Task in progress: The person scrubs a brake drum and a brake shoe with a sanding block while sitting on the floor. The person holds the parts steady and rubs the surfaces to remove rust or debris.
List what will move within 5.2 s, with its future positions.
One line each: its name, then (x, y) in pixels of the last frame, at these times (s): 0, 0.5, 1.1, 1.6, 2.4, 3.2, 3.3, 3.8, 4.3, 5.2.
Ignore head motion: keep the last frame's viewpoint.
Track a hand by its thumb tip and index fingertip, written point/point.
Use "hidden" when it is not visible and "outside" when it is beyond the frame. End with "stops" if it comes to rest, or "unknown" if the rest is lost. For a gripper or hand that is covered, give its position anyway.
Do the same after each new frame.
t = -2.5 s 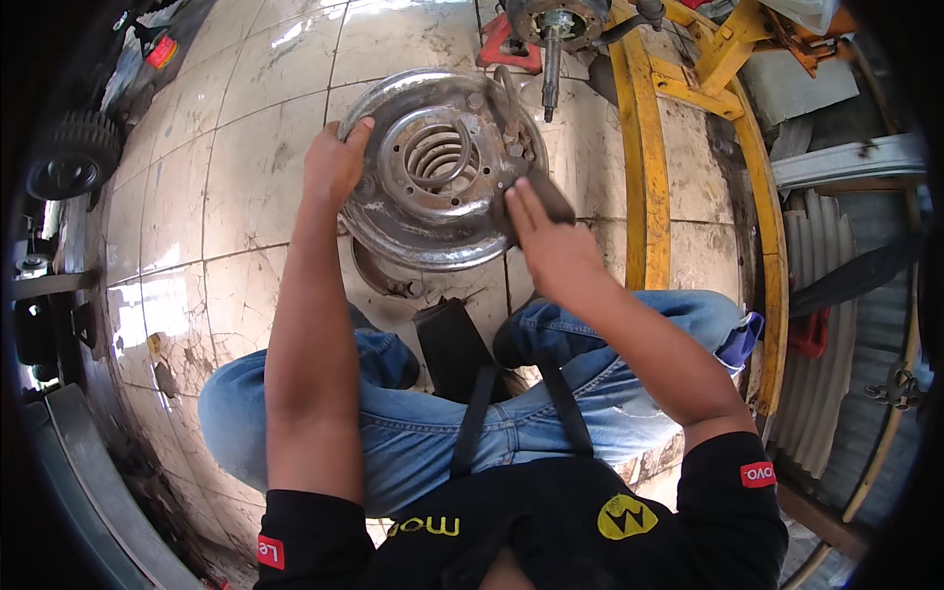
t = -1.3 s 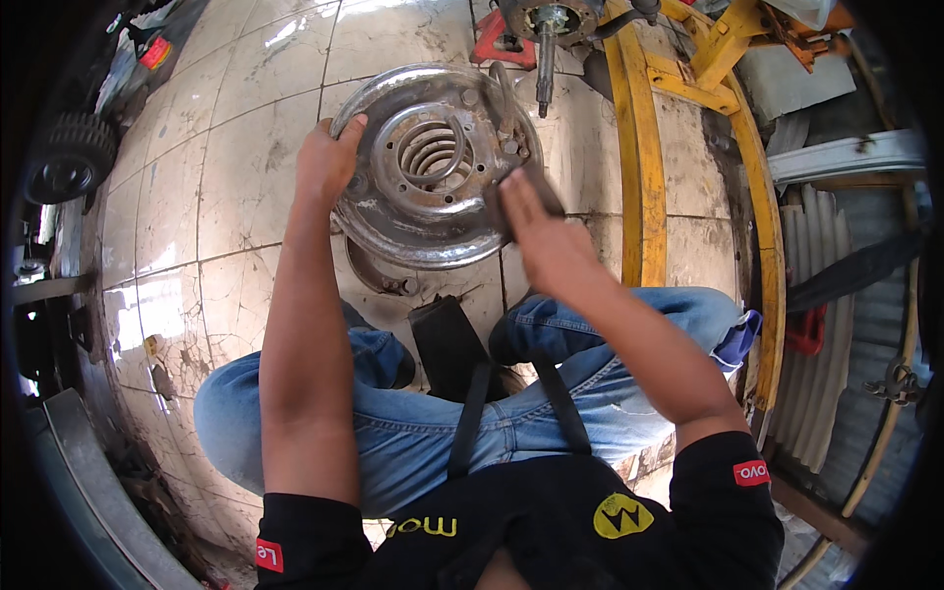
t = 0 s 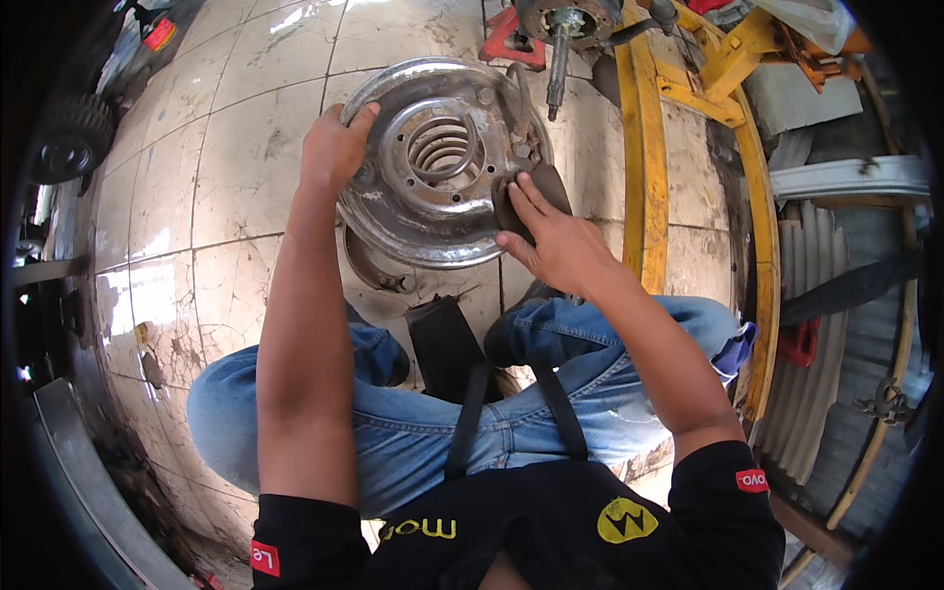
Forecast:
brown sandpaper piece: (531, 196) (544, 201) (526, 159) (524, 169) (519, 159) (526, 189) (525, 185) (524, 169) (526, 188) (533, 184)
right hand: (501, 237)/(519, 184) (540, 248)/(527, 207) (508, 223)/(526, 177) (495, 225)/(517, 174) (494, 223)/(513, 171) (504, 253)/(519, 199) (499, 244)/(516, 190) (499, 234)/(517, 180) (496, 247)/(520, 192) (500, 253)/(527, 189)

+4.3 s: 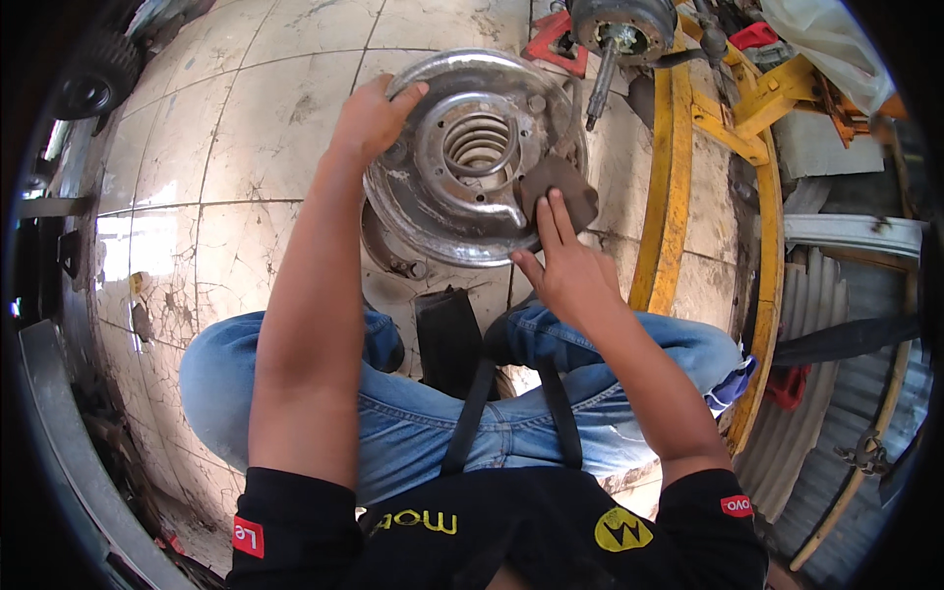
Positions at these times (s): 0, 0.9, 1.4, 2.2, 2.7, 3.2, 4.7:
brown sandpaper piece: (558, 195) (565, 192) (559, 183) (558, 177) (556, 184) (548, 169) (557, 190)
right hand: (519, 249)/(550, 198) (522, 256)/(557, 196) (515, 233)/(550, 180) (519, 240)/(546, 187) (520, 244)/(543, 196) (526, 226)/(539, 185) (523, 238)/(545, 190)

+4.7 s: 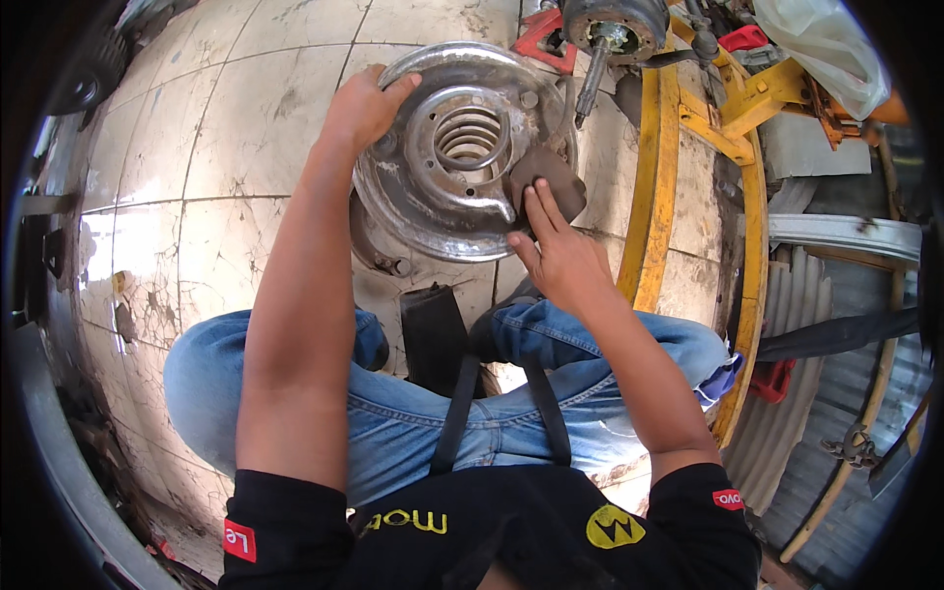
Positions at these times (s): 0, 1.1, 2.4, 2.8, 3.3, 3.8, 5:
round metal brake backing plate: (463, 152) (470, 143) (467, 169) (463, 173) (472, 181) stops
brown sandpaper piece: (546, 186) (551, 163) (555, 146) (550, 152) (547, 118) (492, 78) (480, 98)
left hand: (417, 76)/(373, 68) (427, 70)/(384, 68) (386, 130)/(370, 145) (389, 107)/(377, 117) (395, 120)/(374, 123) (400, 118)/(386, 121) (395, 110)/(380, 118)
right hand: (511, 233)/(533, 186) (518, 199)/(537, 164) (540, 179)/(544, 149) (537, 188)/(537, 154) (540, 156)/(542, 145) (472, 112)/(486, 86) (451, 139)/(474, 103)

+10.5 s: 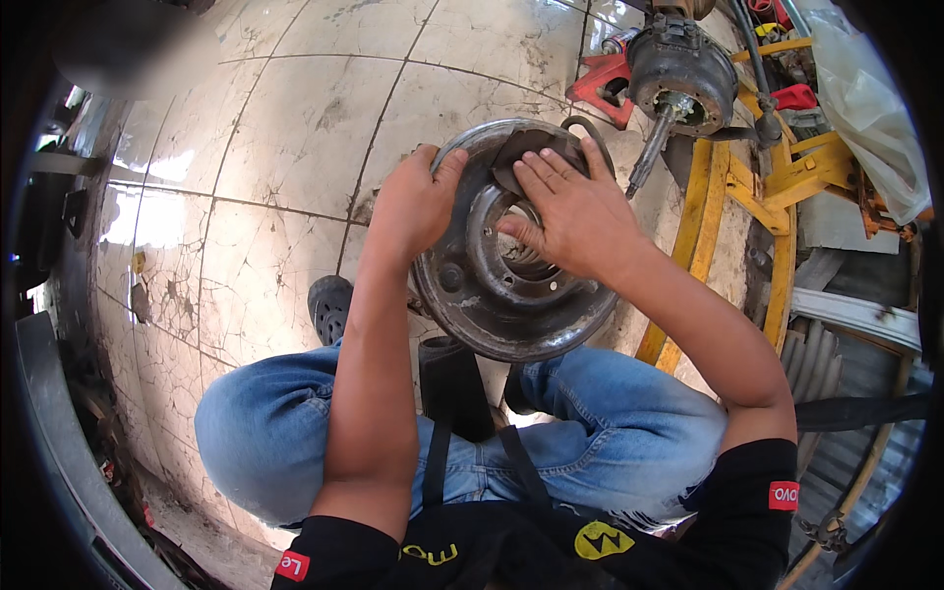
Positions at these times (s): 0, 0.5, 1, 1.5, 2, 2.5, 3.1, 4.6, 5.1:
brown sandpaper piece: (534, 158) (521, 161) (530, 156) (523, 169) (546, 126) (539, 165) (529, 170) (516, 206) (504, 215)
right hand: (508, 220)/(533, 155) (501, 225)/(527, 155) (500, 221)/(530, 153) (495, 224)/(529, 154) (532, 165)/(550, 126) (508, 211)/(527, 155) (499, 224)/(524, 158) (498, 263)/(518, 175) (509, 248)/(513, 192)

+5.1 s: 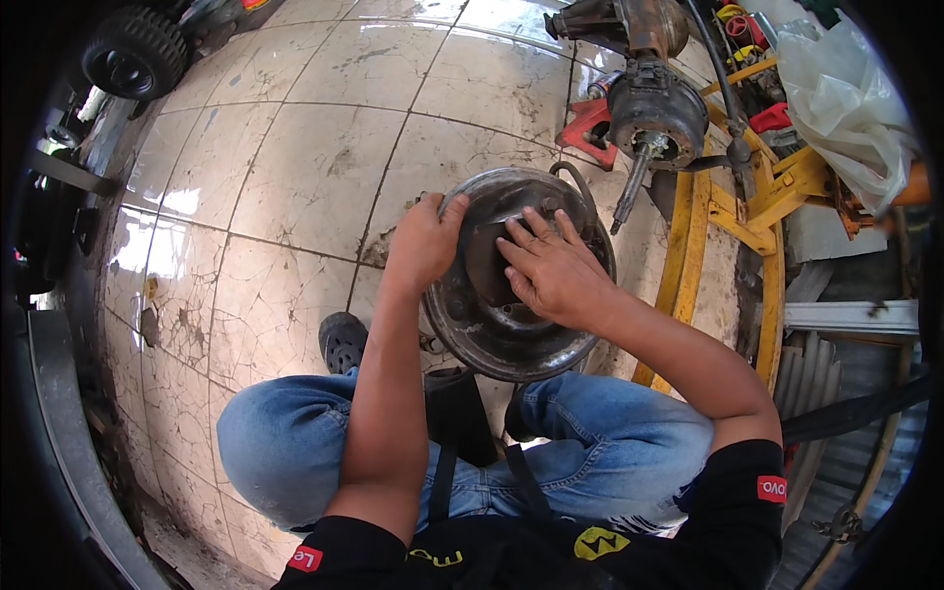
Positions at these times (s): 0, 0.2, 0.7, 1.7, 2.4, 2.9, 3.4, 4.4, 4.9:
brown sandpaper piece: (499, 254) (500, 234) (496, 219) (487, 224) (527, 164) (538, 187) stops
left hand: (461, 196)/(435, 201) (462, 193)/(434, 197) (456, 189)/(441, 199) (446, 185)/(445, 195) (446, 184)/(447, 198) (454, 184)/(446, 194) (462, 193)/(442, 198) stops
right hand: (504, 283)/(505, 234) (499, 268)/(508, 214) (491, 265)/(496, 215) (474, 268)/(484, 222) (552, 204)/(529, 164) (539, 234)/(533, 192) (524, 245)/(535, 200) (512, 246)/(527, 193) (507, 252)/(531, 197)

